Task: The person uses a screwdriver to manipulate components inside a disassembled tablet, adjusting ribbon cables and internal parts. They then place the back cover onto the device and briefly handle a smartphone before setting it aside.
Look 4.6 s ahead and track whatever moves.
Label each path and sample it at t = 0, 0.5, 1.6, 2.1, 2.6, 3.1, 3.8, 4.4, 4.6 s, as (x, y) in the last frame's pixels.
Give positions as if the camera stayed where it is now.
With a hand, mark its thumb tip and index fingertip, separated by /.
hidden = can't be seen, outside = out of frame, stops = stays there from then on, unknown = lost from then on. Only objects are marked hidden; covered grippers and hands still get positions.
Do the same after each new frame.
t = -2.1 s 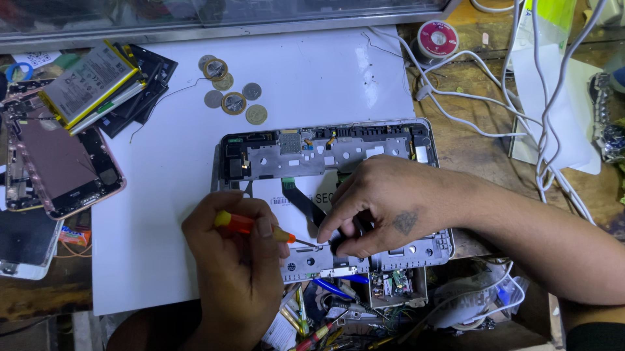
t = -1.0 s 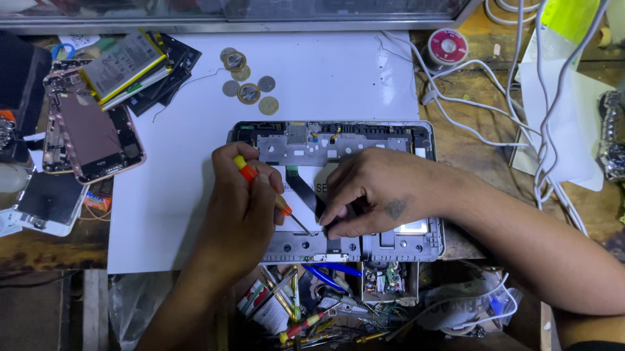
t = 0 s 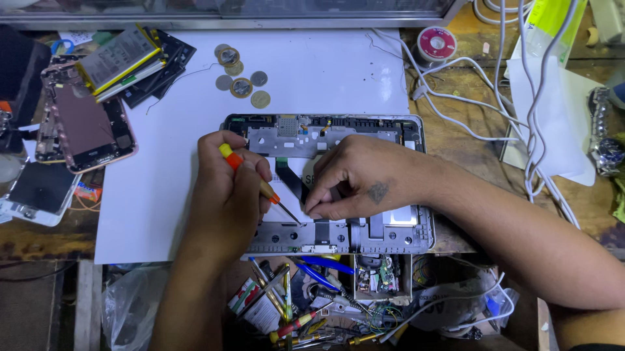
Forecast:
orange and yellow screwdriver: (257, 181) (237, 193) (240, 213) stops
left hand: (250, 163)/(243, 139) (235, 183)/(209, 167) (237, 200)/(215, 196) (238, 203)/(214, 197) (238, 204)/(213, 198) (240, 204)/(214, 196) (240, 206)/(212, 198) (247, 207)/(220, 203) (241, 203)/(214, 197)

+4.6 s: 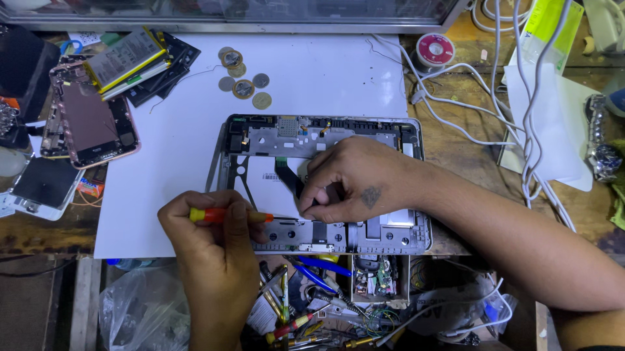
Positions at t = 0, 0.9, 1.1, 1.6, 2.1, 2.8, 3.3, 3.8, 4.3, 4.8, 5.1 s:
orange and yellow screwdriver: (242, 215) (243, 221) (243, 221) (243, 221) (246, 218) (244, 219) (256, 220) (265, 216) (274, 211) (285, 205) (281, 203)
left hand: (241, 207)/(214, 200) (239, 210)/(213, 202) (241, 211)/(215, 202) (241, 211)/(214, 202) (243, 206)/(216, 199) (244, 206)/(216, 199) (260, 212)/(231, 201) (305, 228)/(312, 180) (302, 233)/(308, 204) (296, 220)/(303, 202) (296, 220)/(293, 200)
right hand: (316, 219)/(307, 215) (317, 217)/(306, 214) (317, 217)/(306, 215) (318, 218)/(307, 216) (318, 218)/(307, 215) (318, 219)/(307, 215) (318, 219)/(308, 214) (316, 218)/(314, 210) (321, 220)/(327, 207) (320, 215)/(313, 206) (317, 214)/(307, 208)

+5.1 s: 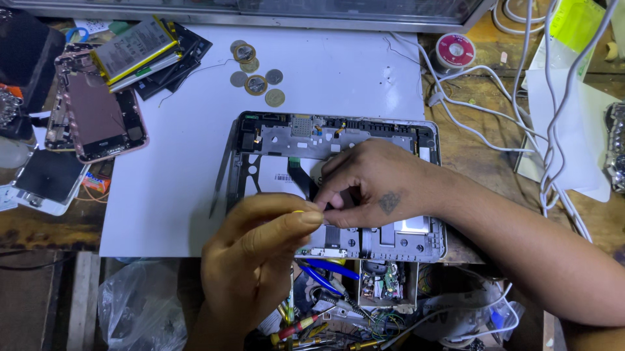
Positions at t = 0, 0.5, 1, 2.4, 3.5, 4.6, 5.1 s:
orange and yellow screwdriver: (299, 214) (292, 218) (302, 225) (297, 227) (294, 217) (360, 33) (313, 126)
left hand: (313, 231)/(314, 212) (314, 245)/(303, 216) (302, 227)/(300, 203) (311, 228)/(300, 206) (296, 220)/(277, 195) (365, 25)/(357, 17) (306, 109)/(270, 32)
right hand: (331, 221)/(321, 214) (329, 226)/(317, 219) (328, 226)/(322, 218) (337, 226)/(321, 220) (336, 226)/(319, 221) (334, 235)/(340, 226) (329, 228)/(329, 216)

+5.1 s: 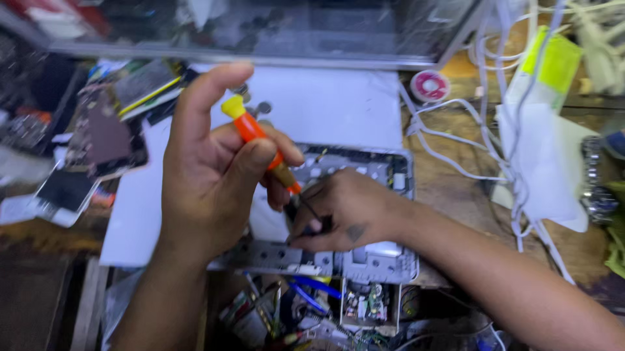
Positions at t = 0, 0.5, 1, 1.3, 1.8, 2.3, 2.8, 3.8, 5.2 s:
orange and yellow screwdriver: (271, 158) (206, 222) (252, 240) (291, 220) (291, 217) stops
left hand: (259, 145)/(238, 82) (198, 216)/(171, 185) (256, 236)/(228, 202) (289, 211)/(276, 179) (295, 201)/(279, 177) stops
right hand: (301, 249)/(303, 238) (300, 253)/(305, 239) (302, 217)/(296, 210) (311, 204)/(300, 192) (323, 213)/(293, 155) (338, 239)/(294, 158) (343, 246)/(295, 161) (341, 248)/(295, 162) (343, 250)/(296, 166)

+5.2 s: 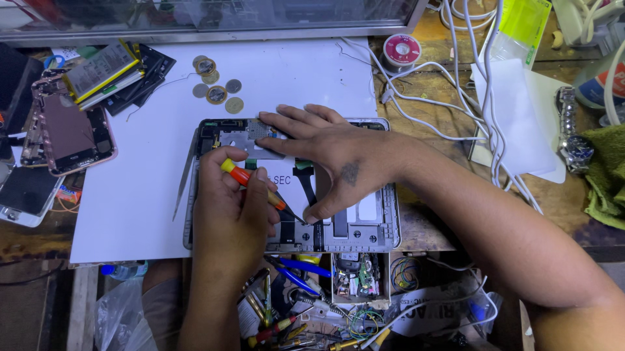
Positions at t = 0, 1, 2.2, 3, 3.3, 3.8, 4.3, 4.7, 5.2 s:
orange and yellow screwdriver: (261, 190) (260, 190) (259, 194) (265, 195) (264, 196) (264, 198) (274, 211) (286, 243) (301, 220)
left hand: (263, 171)/(247, 156) (264, 172)/(247, 158) (264, 177)/(243, 161) (271, 184)/(250, 163) (270, 185)/(250, 165) (271, 187)/(250, 168) (302, 213)/(268, 187) (312, 229)/(301, 203) (305, 231)/(306, 197)
right hand: (320, 221)/(264, 139) (319, 225)/(261, 140) (318, 225)/(259, 140) (319, 226)/(264, 139) (319, 225)/(261, 139) (320, 223)/(263, 139) (319, 222)/(262, 139) (330, 230)/(265, 143) (330, 232)/(265, 143)

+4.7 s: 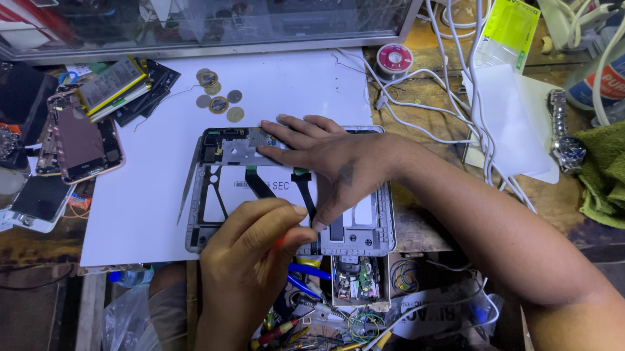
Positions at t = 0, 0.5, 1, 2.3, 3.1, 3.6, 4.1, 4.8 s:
orange and yellow screwdriver: (281, 241) (295, 219) (318, 213) (279, 203) (273, 200) (288, 204) (289, 207) (289, 210)
left hand: (306, 228)/(295, 203) (299, 229)/(299, 196) (322, 243)/(337, 218) (285, 211)/(277, 175) (289, 206)/(264, 177) (301, 221)/(300, 205) (291, 222)/(292, 193) (294, 223)/(287, 189)

